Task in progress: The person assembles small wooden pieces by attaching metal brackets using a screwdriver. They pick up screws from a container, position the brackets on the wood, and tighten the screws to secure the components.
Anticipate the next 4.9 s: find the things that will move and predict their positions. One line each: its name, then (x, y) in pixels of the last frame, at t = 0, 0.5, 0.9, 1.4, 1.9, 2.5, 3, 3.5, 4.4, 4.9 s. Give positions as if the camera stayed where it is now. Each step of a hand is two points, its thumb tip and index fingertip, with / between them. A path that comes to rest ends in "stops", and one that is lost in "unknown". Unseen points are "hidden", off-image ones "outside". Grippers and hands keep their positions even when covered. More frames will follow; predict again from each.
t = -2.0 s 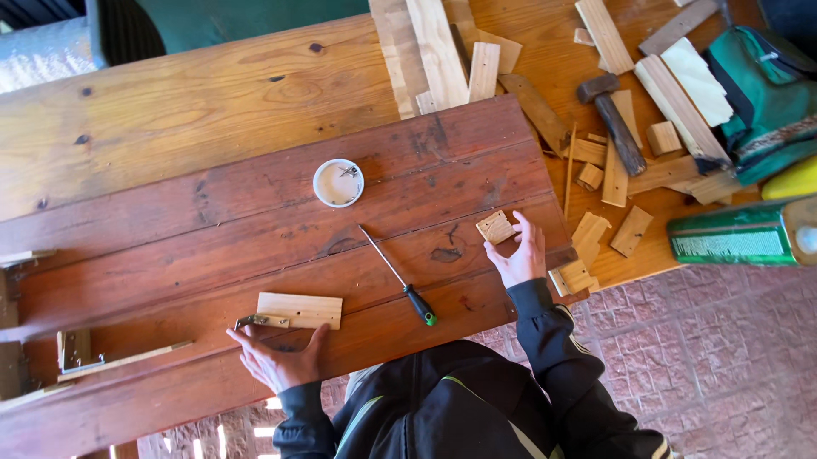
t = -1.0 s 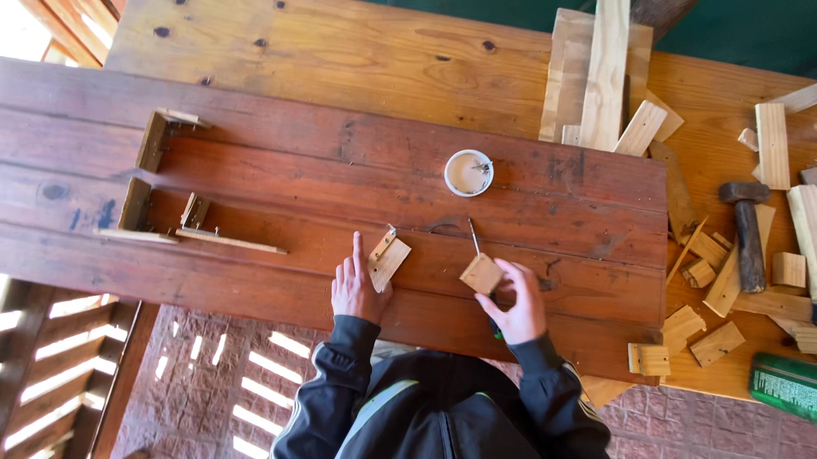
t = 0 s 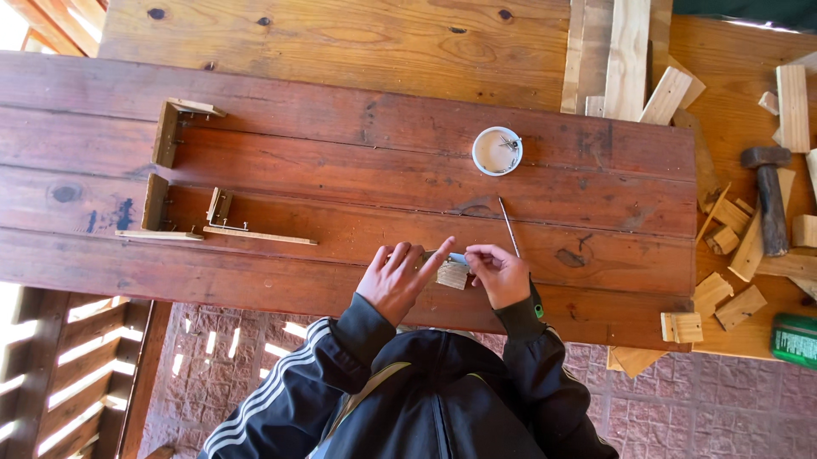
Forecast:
thin wooden board with metal bracket: (424, 270) (435, 273) (437, 278) (430, 275) (427, 276) (430, 285) stops
left hand: (408, 275)/(447, 241) (424, 286)/(455, 244) (435, 286)/(450, 253) (432, 289)/(441, 253) (428, 285)/(444, 250) (432, 295)/(447, 247) (437, 295)/(448, 252) (437, 295)/(450, 250) (442, 299)/(448, 236) (445, 291)/(446, 234)
right hand: (470, 254)/(467, 247) (467, 269)/(469, 263) (464, 273)/(466, 267) (464, 277)/(466, 264) (464, 275)/(465, 264) stops

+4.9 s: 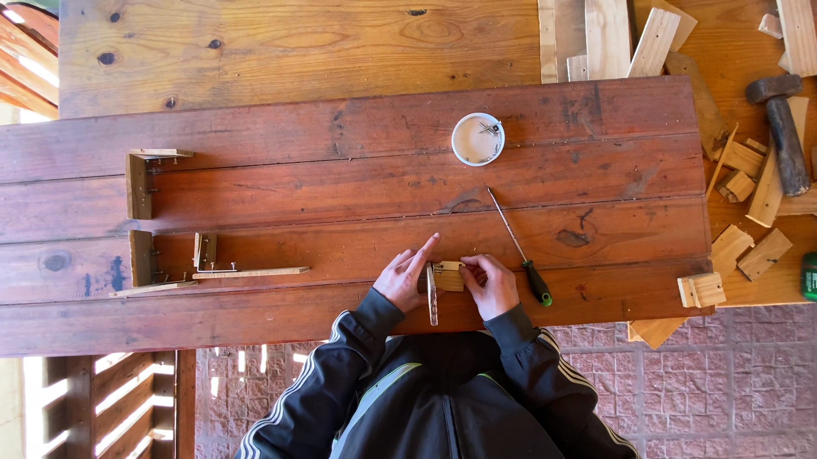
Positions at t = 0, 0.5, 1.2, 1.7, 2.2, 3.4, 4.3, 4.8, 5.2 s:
small metal screw: hidden hidden hidden hidden hidden (491, 136) (444, 263) stops
right hand: (461, 269)/(463, 261) (490, 234)/(485, 225) (491, 140)/(495, 137) (499, 143)/(498, 139) (491, 144)/(497, 141) (496, 144)/(494, 138) (449, 268)/(449, 260) (445, 269)/(439, 249) (446, 269)/(442, 255)

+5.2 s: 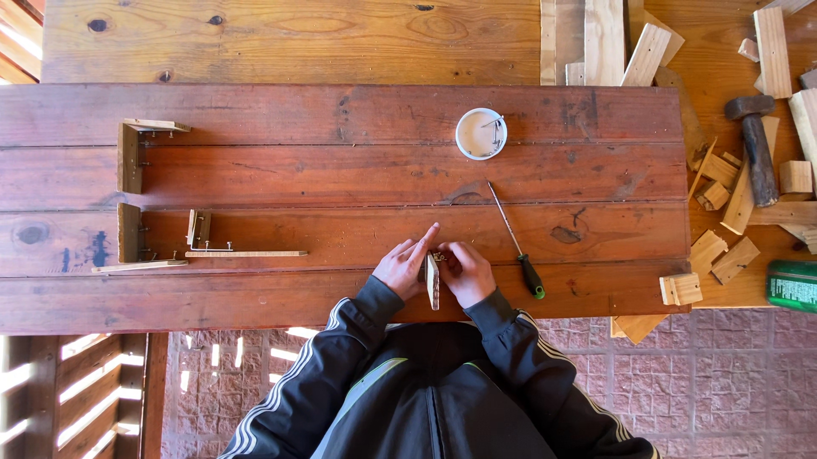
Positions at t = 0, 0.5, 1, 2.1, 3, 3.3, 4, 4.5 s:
screwdriver with black and green handle: (518, 249) (518, 249) (518, 249) (518, 249) (555, 261) (519, 253) (512, 255) (501, 253)
right hand: (442, 260)/(439, 246) (441, 263)/(441, 258) (438, 264)/(440, 254) (440, 262)/(448, 258) (621, 270)/(624, 249) (557, 251)/(561, 238) (511, 254)/(541, 240) (494, 251)/(518, 241)

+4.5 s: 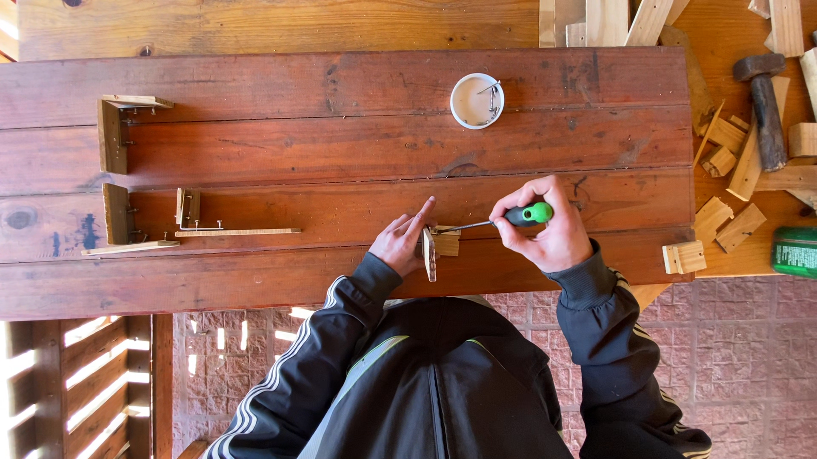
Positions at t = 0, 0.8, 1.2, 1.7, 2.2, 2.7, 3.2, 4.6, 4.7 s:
screwdriver with black and green handle: (503, 221) (474, 230) (457, 236) (453, 234) hidden hidden hidden hidden hidden
right hand: (495, 219)/(520, 208) (432, 253)/(434, 237) (470, 256)/(438, 233) (442, 254)/(463, 226) (438, 252)/(445, 228) (452, 256)/(426, 233) (447, 247)/(426, 243) (442, 248)/(429, 243) (441, 244)/(431, 241)

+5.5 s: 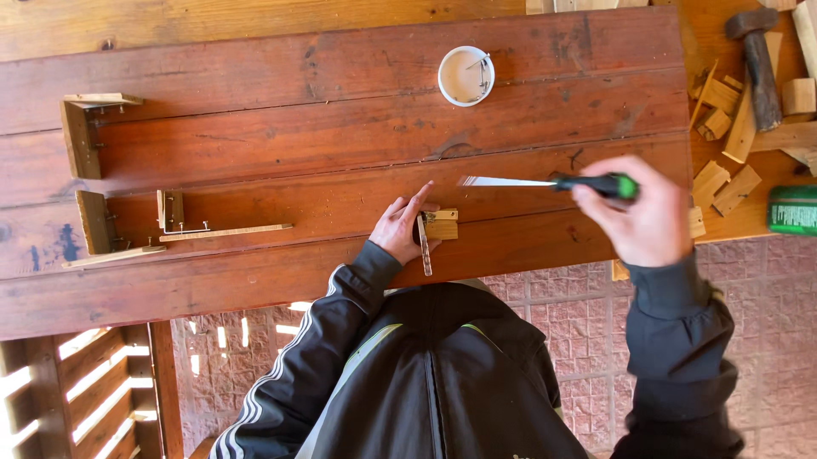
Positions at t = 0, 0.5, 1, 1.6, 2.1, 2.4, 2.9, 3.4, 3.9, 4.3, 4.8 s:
screwdriver with black and green handle: (551, 184) (563, 192) (630, 79) stops
small metal screw: hidden hidden hidden hidden hidden hidden hidden hidden (471, 83) (466, 184) (445, 203)
right hand: (565, 202)/(571, 185) (558, 221)/(570, 209) (454, 209)/(446, 197) (449, 207)/(446, 202) (452, 201)/(448, 195) (488, 101)/(484, 94) (473, 90)/(474, 95) (475, 89)/(475, 92) (473, 88)/(475, 87) (472, 186)/(470, 179) (450, 203)/(448, 199)

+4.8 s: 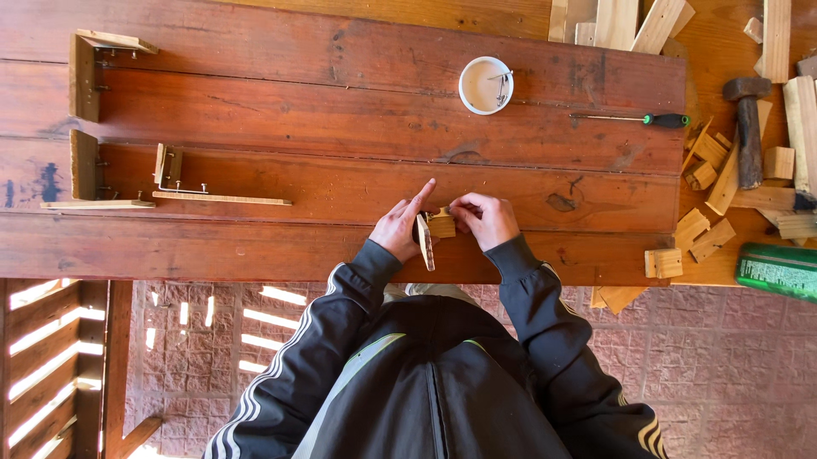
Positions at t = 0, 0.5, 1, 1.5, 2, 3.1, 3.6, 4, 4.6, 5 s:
screwdriver with black and green handle: (637, 120) (637, 120) (637, 120) (637, 120) (643, 157) (525, 222) (507, 229) (474, 230) (486, 217) (472, 221)
right hand: (452, 209)/(450, 205) (444, 210)/(454, 210) (508, 207)/(511, 185) (657, 132)/(670, 97) (662, 166)/(672, 155) (549, 224)/(565, 215) (518, 230)/(535, 224) (476, 237)/(478, 224) (494, 228)/(494, 215) (476, 235)/(470, 227)

